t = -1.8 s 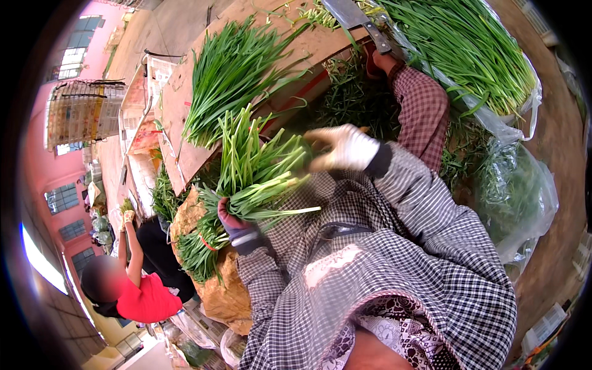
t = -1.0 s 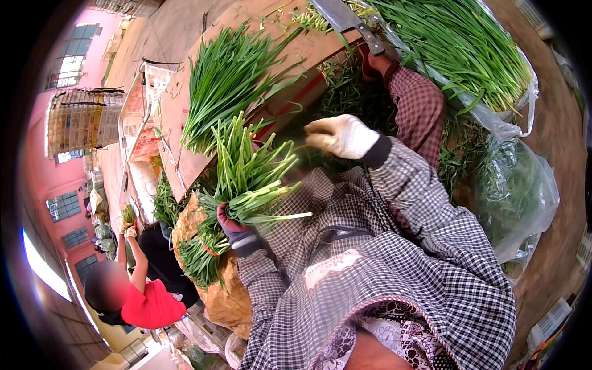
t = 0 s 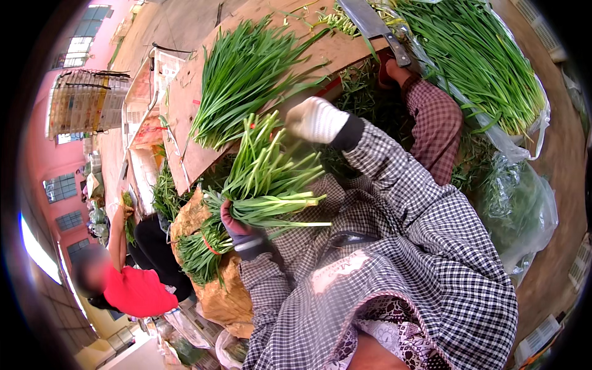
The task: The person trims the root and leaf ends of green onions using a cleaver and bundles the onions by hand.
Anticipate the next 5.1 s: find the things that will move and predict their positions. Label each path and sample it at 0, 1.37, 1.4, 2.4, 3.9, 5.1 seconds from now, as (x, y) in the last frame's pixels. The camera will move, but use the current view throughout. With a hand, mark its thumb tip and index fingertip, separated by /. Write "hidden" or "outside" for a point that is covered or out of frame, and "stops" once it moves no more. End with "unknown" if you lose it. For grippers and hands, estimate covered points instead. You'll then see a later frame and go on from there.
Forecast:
right hand: (287, 127)/(291, 125) (296, 146)/(298, 139) (287, 145)/(290, 140) (293, 145)/(293, 143) (316, 160)/(313, 156) (384, 115)/(382, 110)

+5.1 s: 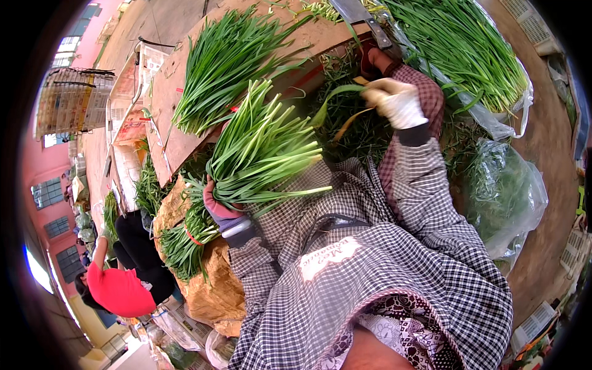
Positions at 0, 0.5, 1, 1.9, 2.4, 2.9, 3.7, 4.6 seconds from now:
bunch of green onions: (252, 162) (253, 156) (260, 154) (247, 132) (252, 129) (252, 134) (249, 135) (246, 145)
left hand: (211, 185)/(209, 172) (211, 183)/(208, 170) (210, 179)/(214, 164) (229, 172)/(214, 165) (214, 177)/(215, 162) (209, 173)/(213, 158) (209, 177)/(213, 162) (198, 183)/(197, 168)
right hand: (368, 92)/(366, 88) (299, 148)/(295, 147) (368, 108)/(364, 108) (286, 154)/(279, 143) (268, 225)/(262, 214) (336, 155)/(336, 152) (395, 84)/(387, 89) (393, 106)/(403, 103)

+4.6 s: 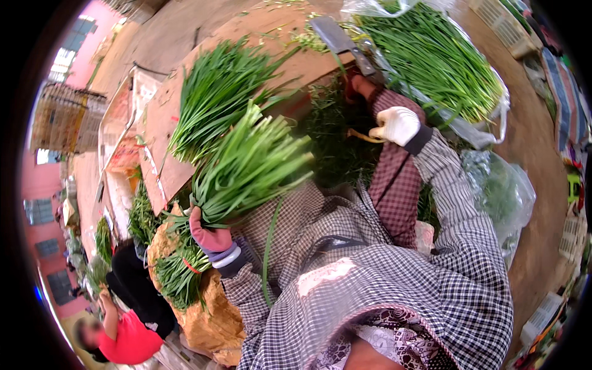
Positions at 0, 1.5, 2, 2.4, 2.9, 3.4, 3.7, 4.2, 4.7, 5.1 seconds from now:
bunch of green onions: (240, 174) (270, 237) (272, 236) (257, 210) (254, 210) (252, 207) (258, 212) (255, 214) stops
left hand: (195, 212)/(194, 196) (251, 248)/(243, 242) (259, 254)/(256, 244) (242, 235)/(235, 229) (226, 235)/(217, 225) (219, 232)/(215, 223) (220, 232)/(219, 225) (214, 243)/(213, 234) (214, 242)/(209, 232) (216, 237)/(214, 227)
right hand: (378, 130)/(387, 126) (291, 187)/(289, 183) (283, 197)/(280, 193) (231, 229)/(228, 220) (302, 117)/(297, 111) (290, 165)/(286, 149) (301, 182)/(286, 167) (356, 128)/(355, 126) (286, 160)/(286, 156) (324, 120)/(325, 123)

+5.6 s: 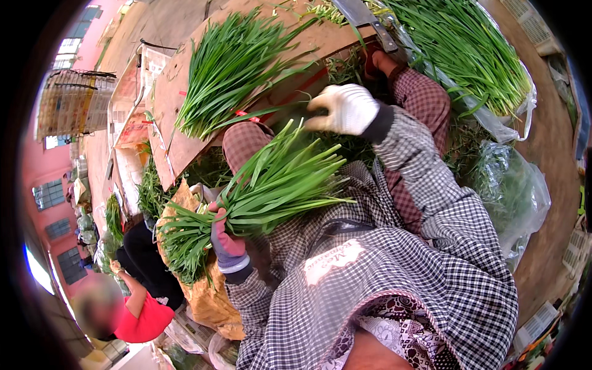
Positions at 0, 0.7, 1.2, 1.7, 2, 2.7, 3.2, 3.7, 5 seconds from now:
bunch of green onions: (261, 196) (262, 201) (257, 203) (264, 200) (258, 201) (230, 192) (233, 188) (235, 191) (238, 195)
left hand: (220, 213)/(220, 199) (222, 215)/(220, 204) (220, 212)/(219, 203) (223, 211)/(220, 201) (213, 215)/(208, 205) (194, 205)/(194, 193) (192, 203)/(194, 191) (189, 201)/(188, 187) (189, 206)/(194, 192)
right hand: (310, 126)/(315, 106) (363, 113)/(370, 103) (280, 144)/(275, 140) (323, 90)/(316, 92) (372, 113)/(375, 99) (364, 122)/(368, 120) (360, 129)/(361, 118) (372, 121)/(354, 111) (349, 196)/(349, 188)

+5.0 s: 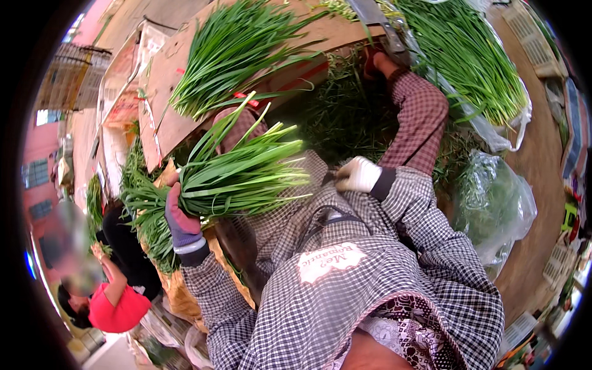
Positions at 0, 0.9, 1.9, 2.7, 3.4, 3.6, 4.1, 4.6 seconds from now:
bunch of green onions: (227, 180) (289, 62) (405, 31) (423, 36) (413, 34) (433, 37) (422, 44) (358, 52)
left hand: (174, 187)/(181, 174) (161, 37)/(192, 11) (318, 133)/(316, 123) (354, 99)/(334, 63) (295, 84)/(315, 78) (287, 85)/(310, 79) (295, 88)/(309, 79) (306, 71)/(342, 68)
right hand: (340, 191)/(340, 182) (268, 76)/(269, 59) (397, 17)/(392, 9) (407, 26)/(403, 5) (409, 25)/(405, 20) (432, 21)/(428, 8) (421, 34)/(415, 28) (358, 33)/(357, 40)

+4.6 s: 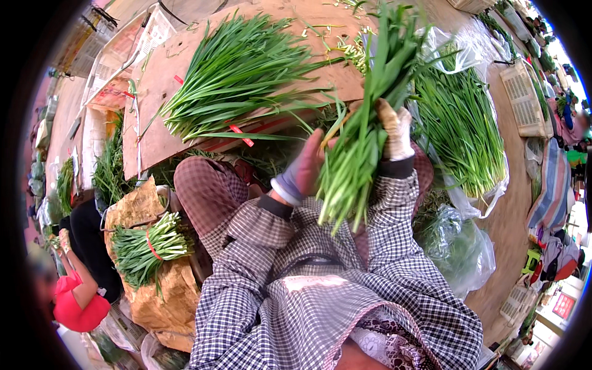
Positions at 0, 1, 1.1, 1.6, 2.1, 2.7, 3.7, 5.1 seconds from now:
bunch of green onions: (370, 120) (329, 125) (332, 122) (348, 123) (296, 96) (302, 105) (304, 102) (289, 99)
left hand: (317, 128)/(350, 131) (342, 176)/(342, 165) (339, 178)/(337, 165) (328, 178)/(321, 151) (308, 122)/(321, 125) (289, 124)/(308, 118) (302, 129)/(324, 128) (276, 127)/(305, 124)
right hand: (376, 100)/(371, 105) (339, 150)/(347, 135) (354, 145)/(362, 133) (374, 101)/(377, 97) (380, 152)/(378, 148) (334, 151)/(332, 146) (329, 157)/(339, 140) (357, 115)/(356, 113)

